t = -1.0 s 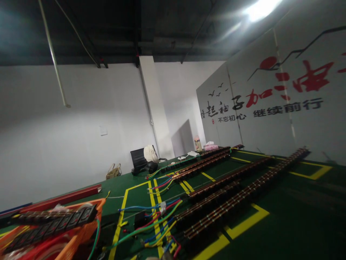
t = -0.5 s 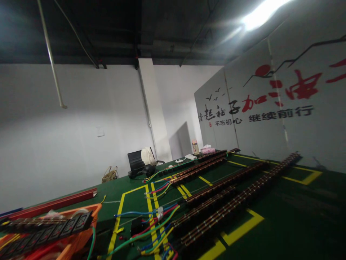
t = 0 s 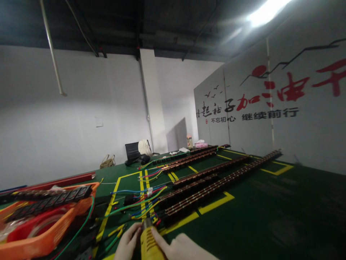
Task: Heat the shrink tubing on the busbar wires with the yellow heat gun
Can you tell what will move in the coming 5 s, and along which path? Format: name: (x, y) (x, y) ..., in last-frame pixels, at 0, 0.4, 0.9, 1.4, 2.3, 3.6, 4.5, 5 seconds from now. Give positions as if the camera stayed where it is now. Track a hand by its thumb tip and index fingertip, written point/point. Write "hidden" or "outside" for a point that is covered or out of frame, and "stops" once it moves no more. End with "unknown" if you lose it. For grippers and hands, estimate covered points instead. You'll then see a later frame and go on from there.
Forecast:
left hand: (144, 227)/(147, 227) (142, 224)/(144, 227) (142, 225)/(145, 227) (141, 222)/(139, 234) (137, 222)/(136, 235) stops

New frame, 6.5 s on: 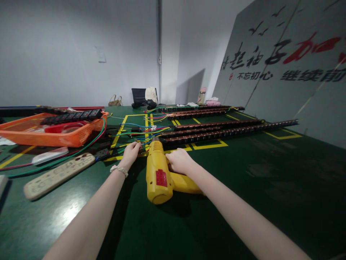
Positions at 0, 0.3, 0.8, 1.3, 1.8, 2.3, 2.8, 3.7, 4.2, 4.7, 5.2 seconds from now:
yellow heat gun: (159, 174) (160, 173) (159, 174) (154, 178) (148, 180) (161, 174) (162, 173) (155, 181) (149, 181) (152, 173) (156, 188)
right hand: (168, 164)/(169, 161) (168, 163)/(168, 160) (168, 164)/(169, 161) (164, 167)/(164, 164) (158, 168)/(159, 165) (170, 164)/(170, 161) (171, 164)/(171, 161) (166, 166)/(164, 164) (161, 169)/(161, 165) (164, 164)/(164, 161) (166, 173)/(164, 170)

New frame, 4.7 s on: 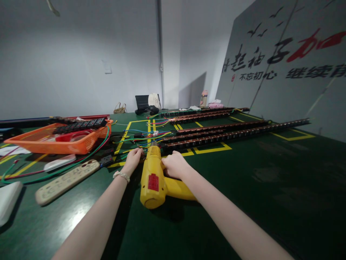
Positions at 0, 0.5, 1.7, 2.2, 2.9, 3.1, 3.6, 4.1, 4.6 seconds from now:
yellow heat gun: (154, 178) (157, 194) (174, 201) (174, 197) (174, 198) (173, 197) (172, 191) (174, 201) (177, 205)
short black and copper busbar with wires: (194, 137) (194, 137) (194, 137) (194, 137) (192, 137) (193, 138) (194, 131) (223, 138) (222, 154)
left hand: (143, 149)/(143, 155) (143, 147)/(144, 154) (136, 143)/(142, 138) (168, 139)/(167, 139) (178, 138)/(175, 139) (183, 140)/(180, 140) (185, 131)/(180, 129) (205, 144)/(198, 140) (194, 154)/(193, 154)
right hand: (165, 169)/(166, 166) (167, 178)/(165, 176) (187, 194)/(182, 186) (189, 194)/(185, 188) stops

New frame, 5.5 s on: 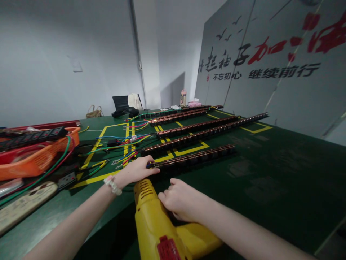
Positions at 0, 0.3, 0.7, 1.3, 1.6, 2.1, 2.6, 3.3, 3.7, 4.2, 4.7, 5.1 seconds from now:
yellow heat gun: (158, 230) (157, 230) (159, 230) (162, 231) (163, 229) (163, 230) (165, 204) (165, 206) (164, 206) (165, 204) (166, 205) (164, 208)
short black and copper busbar with wires: (192, 158) (192, 153) (182, 148) stops
left hand: (159, 170)/(154, 165) (158, 160)/(155, 158) (150, 156)/(148, 153) (124, 179)/(129, 173) (125, 179)/(128, 172) (122, 178)/(128, 172) (121, 177)/(126, 173) (121, 177)/(126, 171) (122, 175)/(123, 175) (117, 168)/(117, 179) (116, 168)/(119, 178) (114, 170)/(119, 172)
right hand: (169, 206)/(164, 201) (168, 206)/(164, 201) (170, 205)/(165, 200) (160, 192)/(162, 203) (153, 185)/(157, 191) (142, 182)/(150, 169) (151, 168)/(154, 154) (151, 170)/(150, 157) (150, 170)/(150, 158) (150, 170)/(150, 158) (150, 169)/(151, 162) (146, 172)/(147, 164)

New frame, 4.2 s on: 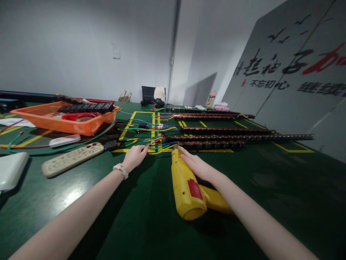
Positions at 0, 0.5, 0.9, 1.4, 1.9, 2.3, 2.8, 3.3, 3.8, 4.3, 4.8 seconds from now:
yellow heat gun: (189, 186) (189, 186) (187, 188) (167, 198) (162, 199) (172, 195) (186, 184) (183, 193) (161, 196) (162, 197) (176, 192)
right hand: (181, 154)/(179, 145) (181, 154)/(179, 149) (177, 155)/(176, 150) (157, 161)/(156, 155) (153, 161)/(154, 153) (163, 159)/(163, 151) (180, 153)/(180, 146) (174, 157)/(174, 148) (152, 160)/(154, 151) (152, 160)/(154, 152) (167, 157)/(167, 149)

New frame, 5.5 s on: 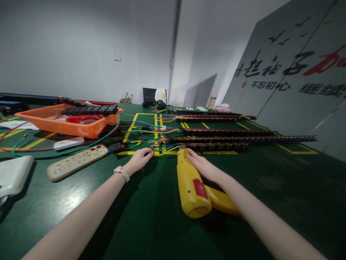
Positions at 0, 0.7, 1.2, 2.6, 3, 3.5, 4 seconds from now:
yellow heat gun: (194, 186) (175, 199) (167, 199) (184, 191) (168, 199) (171, 195) (185, 177)
right hand: (187, 154)/(186, 147) (165, 162)/(166, 153) (160, 162)/(161, 153) (175, 157)/(174, 150) (159, 162)/(159, 153) (165, 159)/(166, 150) (181, 148)/(182, 141)

